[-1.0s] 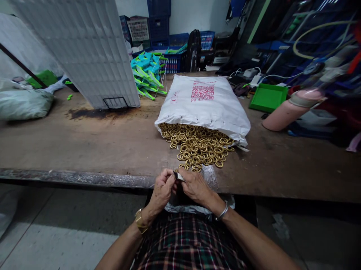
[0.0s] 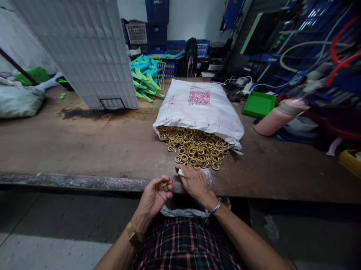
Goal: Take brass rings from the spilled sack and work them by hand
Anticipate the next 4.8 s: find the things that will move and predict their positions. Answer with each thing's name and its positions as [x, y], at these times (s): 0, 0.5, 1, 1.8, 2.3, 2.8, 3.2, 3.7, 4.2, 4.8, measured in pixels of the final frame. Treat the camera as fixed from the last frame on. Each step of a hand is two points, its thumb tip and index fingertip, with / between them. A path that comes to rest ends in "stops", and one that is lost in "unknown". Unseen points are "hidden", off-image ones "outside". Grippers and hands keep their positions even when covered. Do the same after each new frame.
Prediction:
small knife with white handle: [180, 172] [185, 168] [189, 167] [187, 167] [179, 171] [179, 172] [178, 171] [182, 164] [179, 169] [181, 169]
brass ring: [180, 168] [178, 166] [180, 168] [178, 169] [175, 172] [175, 172] [174, 172] stops
left hand: [164, 177]/[166, 179] [176, 167]/[174, 164] [180, 166]/[180, 169] [174, 167]/[172, 171] [174, 168]/[172, 170] [176, 168]/[174, 172] [174, 169]/[173, 174] [169, 170]/[169, 174] [170, 171]/[168, 175] [171, 172]/[169, 171]
right hand: [182, 174]/[179, 170] [185, 169]/[183, 172] [182, 166]/[181, 170] [184, 167]/[183, 171] [185, 174]/[181, 173] [185, 174]/[180, 172] [184, 173]/[181, 173] [175, 164]/[175, 173] [176, 170]/[176, 175] [172, 169]/[175, 177]

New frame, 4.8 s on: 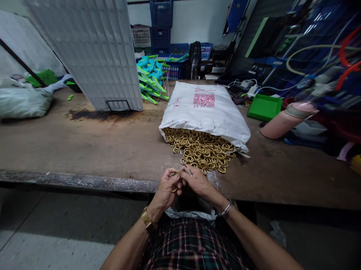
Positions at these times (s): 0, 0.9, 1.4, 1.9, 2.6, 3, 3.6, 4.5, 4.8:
small knife with white handle: [188, 171] [190, 172] [190, 170] [188, 170] [183, 176] [182, 178] [180, 162] [190, 169] [189, 170]
left hand: [179, 174]/[177, 173] [178, 171]/[178, 176] [178, 173]/[177, 176] [178, 174]/[177, 177] [175, 175]/[174, 176] [176, 176]/[173, 177] [170, 176]/[171, 178] [178, 170]/[178, 175] [181, 174]/[180, 179]
right hand: [180, 171]/[183, 179] [180, 171]/[183, 178] [182, 172]/[182, 177] [180, 171]/[180, 176] [185, 180]/[183, 182] [185, 181]/[180, 182] [185, 164]/[183, 163] [183, 170]/[184, 176] [182, 170]/[186, 177]

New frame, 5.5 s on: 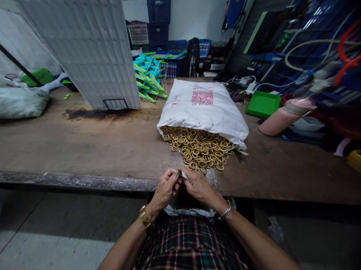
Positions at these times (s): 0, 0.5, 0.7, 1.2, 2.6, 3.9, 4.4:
small knife with white handle: [184, 175] [188, 170] [202, 164] [195, 165] [193, 170] [200, 168] [192, 165]
brass ring: hidden hidden [192, 173] [192, 173] [185, 173] [185, 179] hidden
left hand: [179, 173]/[178, 178] [181, 177]/[179, 183] [173, 170]/[173, 178] [173, 173]/[174, 177] [186, 174]/[188, 176] [184, 179]/[183, 185] [175, 178]/[178, 177]
right hand: [186, 179]/[182, 181] [192, 175]/[186, 173] [200, 166]/[197, 167] [195, 166]/[194, 166] [186, 170]/[190, 178] [201, 171]/[197, 170] [195, 168]/[193, 166]

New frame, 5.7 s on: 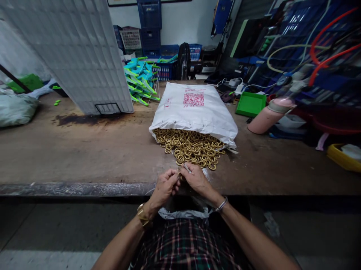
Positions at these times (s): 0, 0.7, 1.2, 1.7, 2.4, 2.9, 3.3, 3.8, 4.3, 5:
small knife with white handle: [188, 169] [184, 177] [195, 175] [186, 177] [194, 179] [194, 177] [186, 184] [186, 185] [186, 172] [180, 169]
bunch of brass rings: hidden hidden [167, 190] [165, 191] [173, 189] hidden hidden hidden [174, 196] [166, 188]
brass ring: [180, 171] [180, 177] [169, 179] hidden hidden hidden hidden hidden hidden hidden
brass ring: hidden hidden [184, 178] [184, 179] [184, 182] [184, 182] [182, 183] [182, 184] [178, 183] hidden
left hand: [181, 173]/[179, 178] [183, 175]/[180, 180] [171, 175]/[171, 182] [168, 178]/[168, 182] [184, 183]/[184, 187] [185, 182]/[184, 187] [184, 181]/[182, 185] [184, 183]/[181, 189] [177, 181]/[176, 190] [170, 175]/[168, 179]
right hand: [180, 167]/[185, 174] [189, 183]/[182, 179] [193, 175]/[192, 175] [186, 178]/[187, 175] [186, 177]/[188, 186] [186, 175]/[187, 183] [189, 187]/[183, 186] [188, 189]/[184, 190] [188, 177]/[185, 174] [183, 172]/[179, 168]

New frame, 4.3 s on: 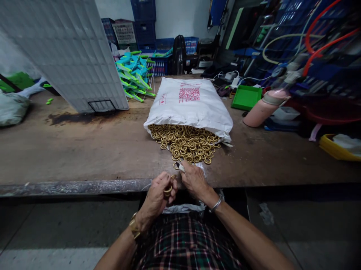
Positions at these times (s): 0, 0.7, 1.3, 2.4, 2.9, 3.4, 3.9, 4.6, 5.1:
small knife with white handle: [181, 167] [175, 164] [180, 168] [176, 174] [175, 177] [197, 170] [189, 167] [198, 160] [196, 160]
bunch of brass rings: [168, 191] [160, 183] [160, 177] hidden hidden [163, 188] [164, 188] [169, 171] [171, 170]
brass ring: [176, 166] [173, 169] [171, 172] [171, 173] [170, 176] [167, 177] hidden hidden hidden
left hand: [170, 176]/[170, 184] [164, 171]/[162, 174] [171, 171]/[171, 175] [171, 172]/[170, 178] [172, 177]/[169, 184] [167, 172]/[167, 178] [170, 173]/[169, 178] [179, 167]/[181, 167] [180, 165]/[181, 159]
right hand: [183, 171]/[180, 169] [178, 167]/[174, 164] [173, 166]/[176, 174] [178, 178]/[175, 180] [181, 180]/[175, 180] [194, 170]/[194, 169] [190, 170]/[188, 166] [194, 160]/[193, 164] [189, 163]/[190, 165]

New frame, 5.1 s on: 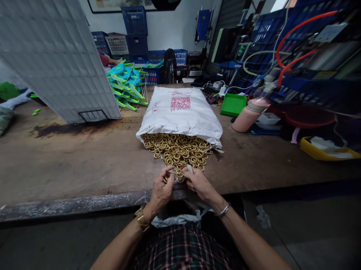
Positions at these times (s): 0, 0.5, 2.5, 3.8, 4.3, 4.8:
small knife with white handle: [190, 169] [186, 172] [184, 177] [183, 182] [184, 180] [177, 188]
left hand: [174, 175]/[174, 168] [176, 181]/[181, 181] unknown
right hand: [182, 172]/[184, 175] [181, 178]/[183, 181] [182, 179]/[183, 177] [176, 184]/[178, 190] [178, 181]/[179, 188] [181, 192]/[176, 192]

